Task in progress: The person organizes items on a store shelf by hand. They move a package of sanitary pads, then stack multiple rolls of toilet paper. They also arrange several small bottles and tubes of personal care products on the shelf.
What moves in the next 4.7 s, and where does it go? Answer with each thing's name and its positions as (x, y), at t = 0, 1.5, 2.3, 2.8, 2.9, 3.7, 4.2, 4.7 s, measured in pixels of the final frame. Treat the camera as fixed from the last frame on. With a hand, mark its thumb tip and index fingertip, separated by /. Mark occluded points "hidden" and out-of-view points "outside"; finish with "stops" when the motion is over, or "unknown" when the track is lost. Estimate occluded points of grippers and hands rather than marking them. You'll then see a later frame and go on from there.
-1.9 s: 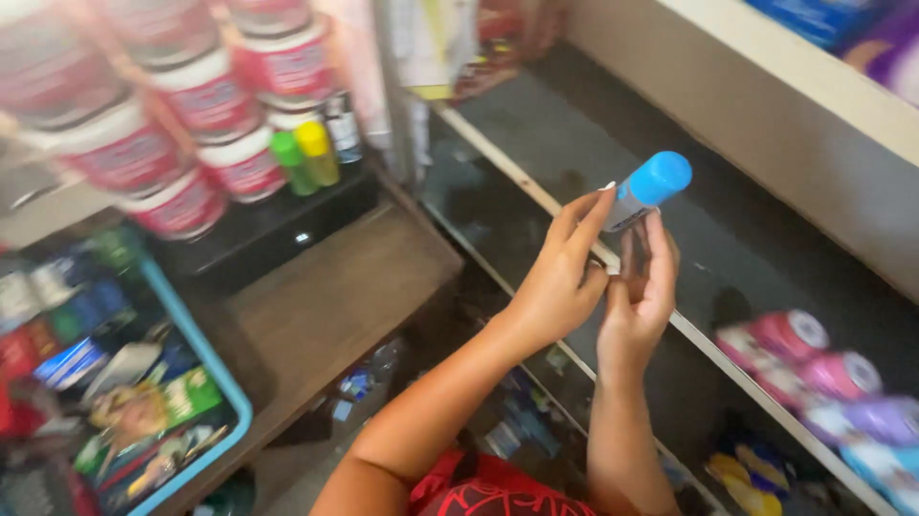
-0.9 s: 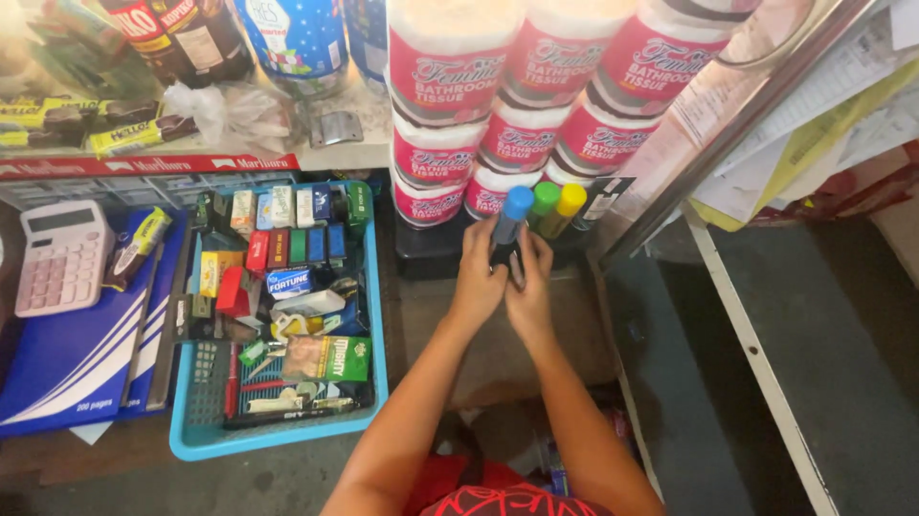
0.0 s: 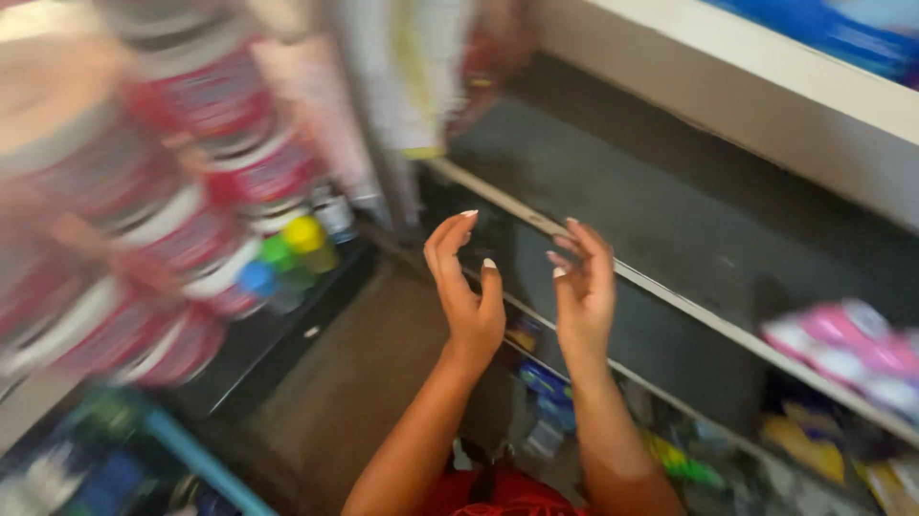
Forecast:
pink powder bottle: (869, 361) (737, 308) (342, 376) (259, 416) (259, 417) (229, 413) stops
pink powder bottle: (821, 330) (821, 330) (821, 330) (821, 330) (821, 330) (821, 330) (821, 330) (827, 359)
left hand: (487, 263)/(470, 217) (703, 370)/(710, 296) (357, 411)/(313, 374) (257, 442)/(234, 417) (258, 439)/(237, 417) (352, 393)/(317, 347) (662, 391)/(687, 333) (800, 406)/(836, 341)
right hand: (559, 271)/(576, 226) (726, 359)/(787, 313) (385, 382)/(358, 338) (316, 424)/(278, 383) (312, 423)/(273, 384) (416, 372)/(393, 325) (742, 397)/(792, 352) (817, 418)/(891, 389)

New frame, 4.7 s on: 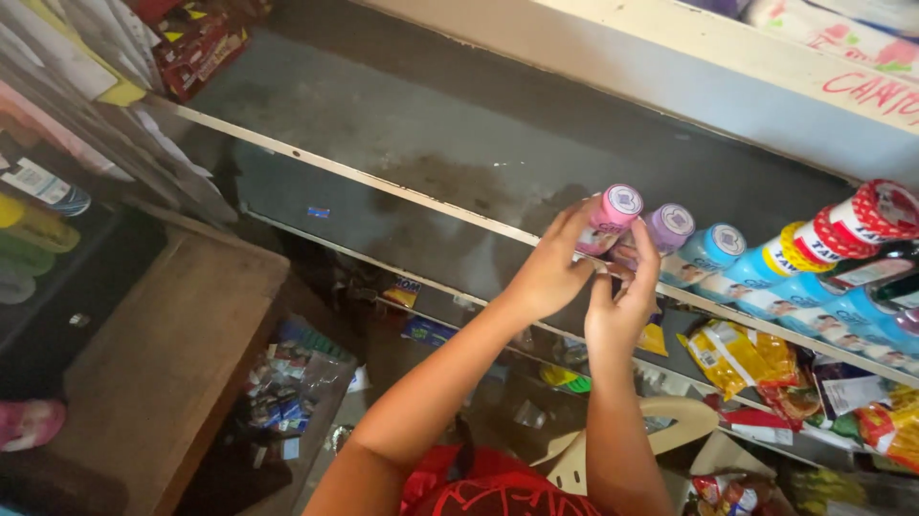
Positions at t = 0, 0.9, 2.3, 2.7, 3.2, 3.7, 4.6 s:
pink powder bottle: (26, 424) (26, 424) (45, 426) (39, 428) outside stops
pink powder bottle: (609, 219) (422, 204) (111, 431) (108, 431) (59, 443) stops
purple powder bottle: (658, 235) (658, 235) (658, 235) (658, 235) (658, 235) (658, 235) (670, 221)
left hand: (588, 263)/(599, 197) (416, 277)/(396, 199) (32, 447)/(16, 414) (26, 450)/(12, 417) (32, 395)/outside (362, 255)/(342, 209) (654, 238)/(658, 190)
right hand: (604, 270)/(642, 226) (439, 232)/(467, 176) (136, 436)/(100, 402) (130, 441)/(95, 407) (176, 343)/(157, 320) (426, 209)/(420, 187) (675, 264)/(713, 225)

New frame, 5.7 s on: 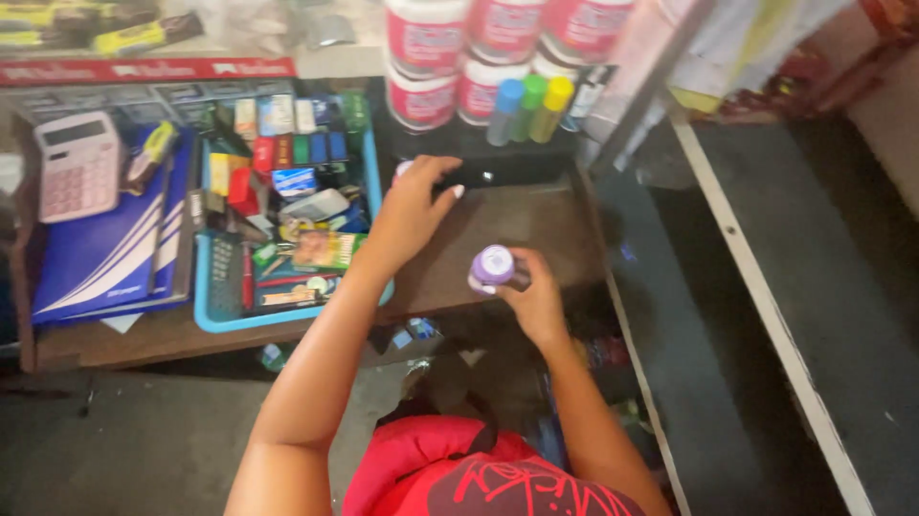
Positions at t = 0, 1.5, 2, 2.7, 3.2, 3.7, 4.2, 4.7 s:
purple powder bottle: (491, 269) hidden (429, 235) stops
light blue powder bottle: outside outside outside outside outside (755, 379) (479, 277) (427, 271)
left hand: (461, 195)/(459, 167) (491, 194)/(497, 162) (778, 387)/(822, 363) outside outside (726, 384)/(758, 352) (453, 246)/(451, 211) (423, 247)/(435, 215)
right hand: (498, 291)/(508, 254) (514, 263)/(523, 241) (846, 436)/(873, 428) outside outside (719, 391)/(755, 377) (488, 297)/(496, 266) (444, 293)/(444, 260)

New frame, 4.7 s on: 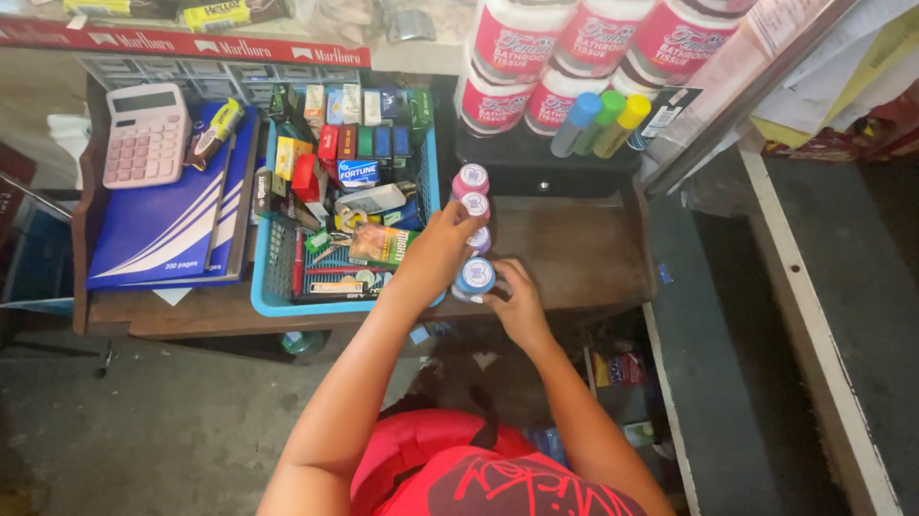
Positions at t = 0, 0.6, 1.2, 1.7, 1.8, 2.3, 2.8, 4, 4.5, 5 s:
small red-lidded jar: outside outside outside outside outside outside outside (510, 150) (483, 148) (493, 138)
left hand: (469, 252)/(485, 220) (463, 249)/(496, 218) (714, 353)/(743, 303) outside outside outside outside (494, 160)/(490, 139) (470, 152)/(466, 138) (555, 160)/(544, 115)
right hand: (481, 299)/(485, 266) (482, 300)/(491, 265) (730, 361)/(749, 345) outside outside outside outside (529, 211)/(538, 155) (502, 203)/(508, 149) (582, 223)/(602, 173)

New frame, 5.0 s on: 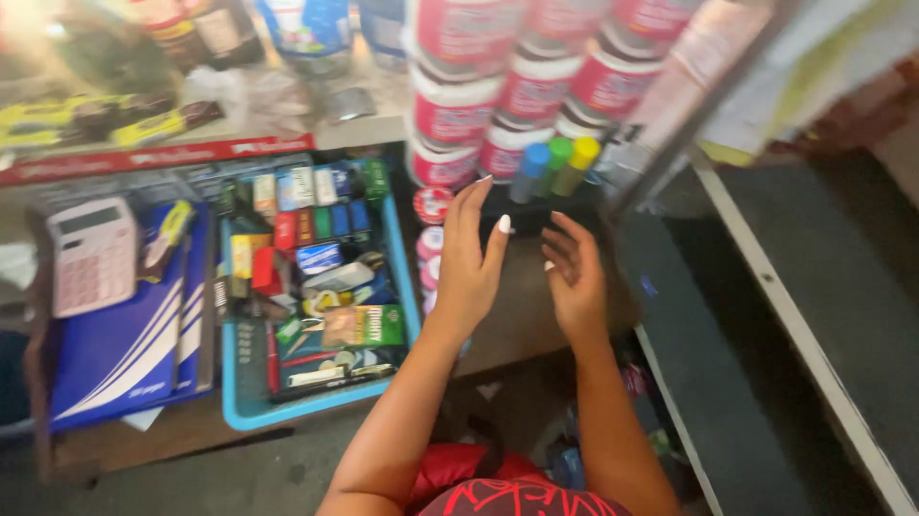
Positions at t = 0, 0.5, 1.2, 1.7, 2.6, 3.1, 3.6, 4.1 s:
small red-lidded jar: outside outside outside outside outside (604, 238) (456, 204) (450, 215)
left hand: (503, 222)/(485, 181) (804, 362)/(818, 310) outside outside outside (578, 256)/(573, 214) (446, 215)/(439, 193) (442, 223)/(427, 199)
right hand: (549, 268)/(558, 219) (890, 435)/outside outside outside outside (608, 302)/(633, 240) (484, 260)/(483, 203) (479, 266)/(479, 210)

